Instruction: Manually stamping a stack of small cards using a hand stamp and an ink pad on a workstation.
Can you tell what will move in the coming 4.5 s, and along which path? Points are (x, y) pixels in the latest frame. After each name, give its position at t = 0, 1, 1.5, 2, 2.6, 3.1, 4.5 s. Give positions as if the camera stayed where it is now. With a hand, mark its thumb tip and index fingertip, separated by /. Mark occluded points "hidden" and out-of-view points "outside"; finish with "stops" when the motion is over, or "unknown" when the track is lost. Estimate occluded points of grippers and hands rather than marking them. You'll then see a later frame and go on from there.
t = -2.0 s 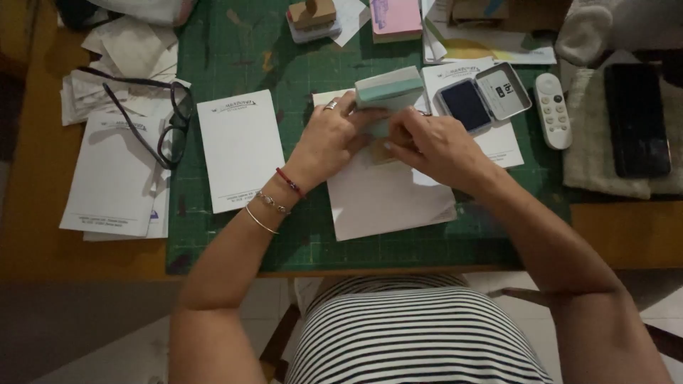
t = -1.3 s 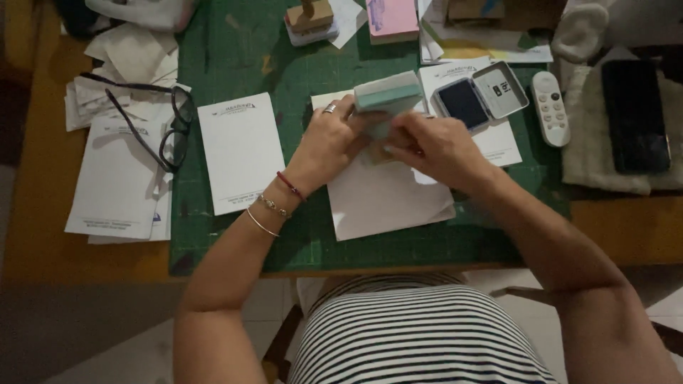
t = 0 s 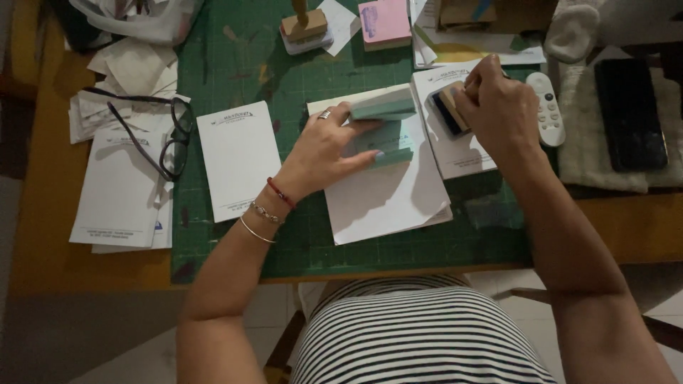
wooden hand stamp: (455, 107) (455, 105) (455, 105) (455, 104) (383, 152) stops
stack of small teal cards: (384, 130) (384, 135) (382, 131) (381, 127) (377, 113) stops
left hand: (376, 155)/(379, 123) (362, 125)/(364, 122) (370, 129)/(373, 128) (367, 148)/(377, 115) (363, 146)/(379, 117) (362, 141)/(378, 116) (361, 135)/(380, 128)
right hand: (455, 89)/(477, 81) (454, 85)/(476, 81) (458, 83)/(474, 77) (461, 97)/(475, 77) (391, 153)/(386, 129) (387, 154)/(380, 130) (380, 152)/(386, 138)

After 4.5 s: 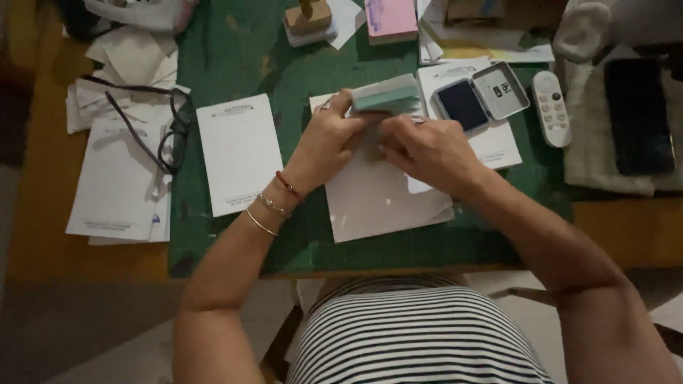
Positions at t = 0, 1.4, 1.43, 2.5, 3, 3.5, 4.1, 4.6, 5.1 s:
wooden hand stamp: (382, 147) (460, 103) (460, 102) (461, 99) (461, 99) (475, 91) (382, 147) stops
stack of small teal cards: (384, 110) (387, 124) (386, 124) (388, 129) (387, 126) (385, 127) (382, 106) stops
left hand: (364, 128)/(384, 122) (378, 157)/(381, 114) (378, 157)/(381, 114) (372, 121)/(376, 125) (374, 123)/(378, 123) (354, 127)/(377, 113) (363, 136)/(381, 108) (365, 135)/(372, 116) (363, 124)/(377, 112)
right hand: (383, 146)/(390, 132) (466, 76)/(485, 72) (466, 76)/(485, 72) (464, 78)/(480, 75) (462, 78)/(482, 75) (495, 72)/(511, 68) (388, 152)/(390, 129) (386, 148)/(385, 128) (379, 146)/(386, 127)

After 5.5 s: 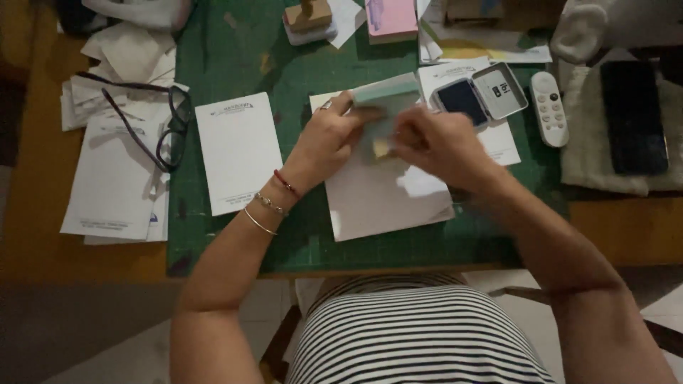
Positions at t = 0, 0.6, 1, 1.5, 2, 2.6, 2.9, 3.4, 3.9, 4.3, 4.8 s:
wooden hand stamp: (388, 146) (464, 101) stops
left hand: (364, 125)/(384, 117) (381, 152)/(381, 115) (380, 156)/(380, 114) (374, 135)/(380, 115) (363, 115)/(362, 114) (369, 118)/(370, 126) (381, 126)/(384, 107) (366, 115)/(363, 85) (361, 119)/(358, 79) (364, 118)/(369, 87) (364, 114)/(371, 106)
right hand: (400, 145)/(406, 123) (470, 76)/(491, 72) (462, 80)/(481, 81) (461, 81)/(480, 78) (463, 81)/(483, 82) (464, 81)/(482, 81) (464, 77)/(477, 76) (467, 81)/(479, 78) (469, 77)/(481, 77) (465, 83)/(478, 77) (467, 77)/(481, 74)

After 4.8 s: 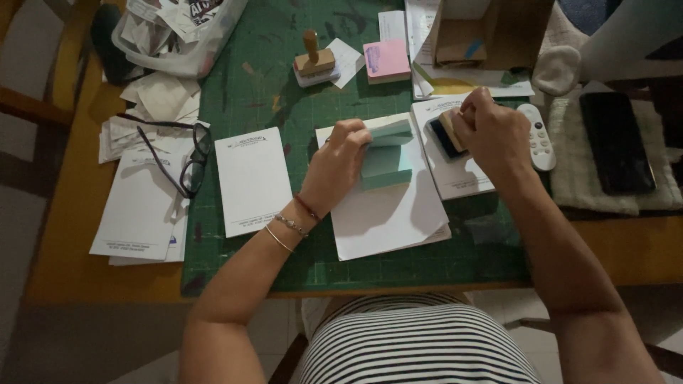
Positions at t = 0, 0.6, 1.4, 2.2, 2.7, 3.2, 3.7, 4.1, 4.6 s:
wooden hand stamp: (450, 133) (452, 132) (454, 132) (422, 206) (416, 211) (419, 203) (405, 166) (388, 174) (382, 177)
left hand: (364, 145)/(369, 138) (364, 144)/(379, 129) (363, 142)/(382, 126) (358, 148)/(377, 118) (376, 150)/(387, 135) (364, 156)/(377, 151) (365, 174)/(376, 153) (368, 171)/(374, 161) (369, 169)/(368, 165)
right hand: (456, 111)/(468, 109) (452, 114)/(468, 109) (455, 118)/(469, 106) (419, 198)/(413, 192) (412, 202)/(405, 196) (416, 196)/(408, 186) (414, 171)/(414, 151) (396, 173)/(392, 156) (393, 175)/(386, 162)

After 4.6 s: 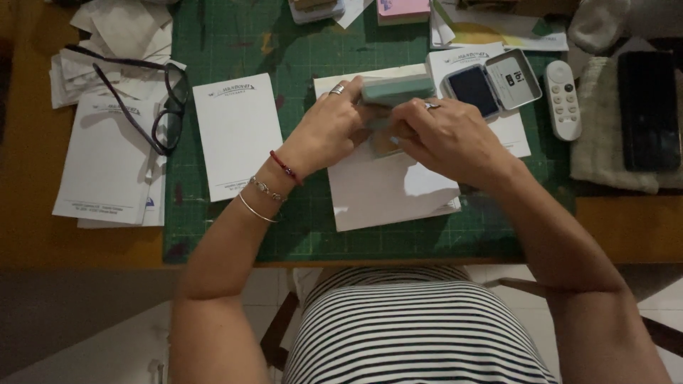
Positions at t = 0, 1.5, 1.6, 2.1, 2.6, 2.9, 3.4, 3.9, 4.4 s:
wooden hand stamp: (390, 140) (468, 114) (486, 92) (475, 89) (471, 93) (469, 94) (470, 94) (471, 93) (417, 130)
stack of small teal cards: (393, 100) (398, 116) (397, 118) (398, 119) (398, 121) (400, 119) (401, 121) (400, 118) (397, 105)
left hand: (374, 129)/(372, 124) (374, 118)/(399, 107) (375, 121)/(401, 106) (389, 151)/(395, 109) (386, 146)/(397, 114) (382, 123)/(392, 117) (374, 108)/(391, 115) (377, 110)/(382, 121) (375, 125)/(397, 96)
right hand: (402, 138)/(396, 122) (474, 103)/(500, 83) (505, 84)/(531, 61) (481, 62)/(504, 62) (482, 62)/(503, 73) (482, 66)/(501, 68) (480, 66)/(502, 65) (477, 65)/(498, 66) (430, 130)/(430, 115)

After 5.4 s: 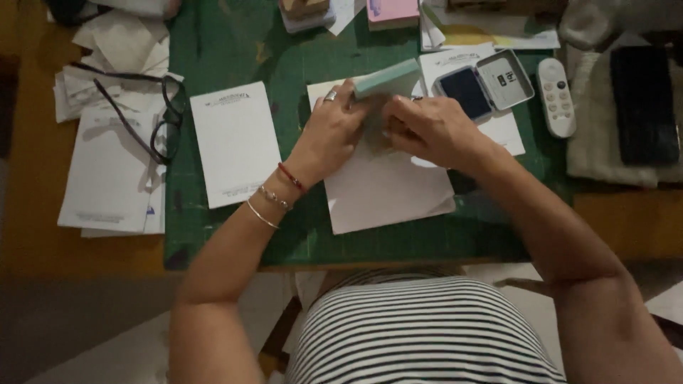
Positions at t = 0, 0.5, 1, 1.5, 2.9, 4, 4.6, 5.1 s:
wooden hand stamp: (384, 137) (427, 121) (466, 90) (461, 93) (470, 85) (463, 90) (465, 84) (390, 137)
stack of small teal cards: (384, 96) (387, 112) (392, 114) (392, 113) (393, 117) (389, 111) (387, 109) (382, 98)
left hand: (366, 120)/(381, 106) (356, 122)/(388, 103) (381, 135)/(389, 105) (384, 150)/(388, 107) (369, 110)/(369, 102) (361, 119)/(381, 100) (359, 121)/(380, 98) (364, 124)/(385, 96)
right hand: (386, 135)/(389, 122) (432, 119)/(446, 96) (471, 59)/(501, 53) (462, 69)/(483, 71) (474, 69)/(494, 58) (473, 71)/(489, 64) (469, 84)/(488, 61) (403, 140)/(399, 119)

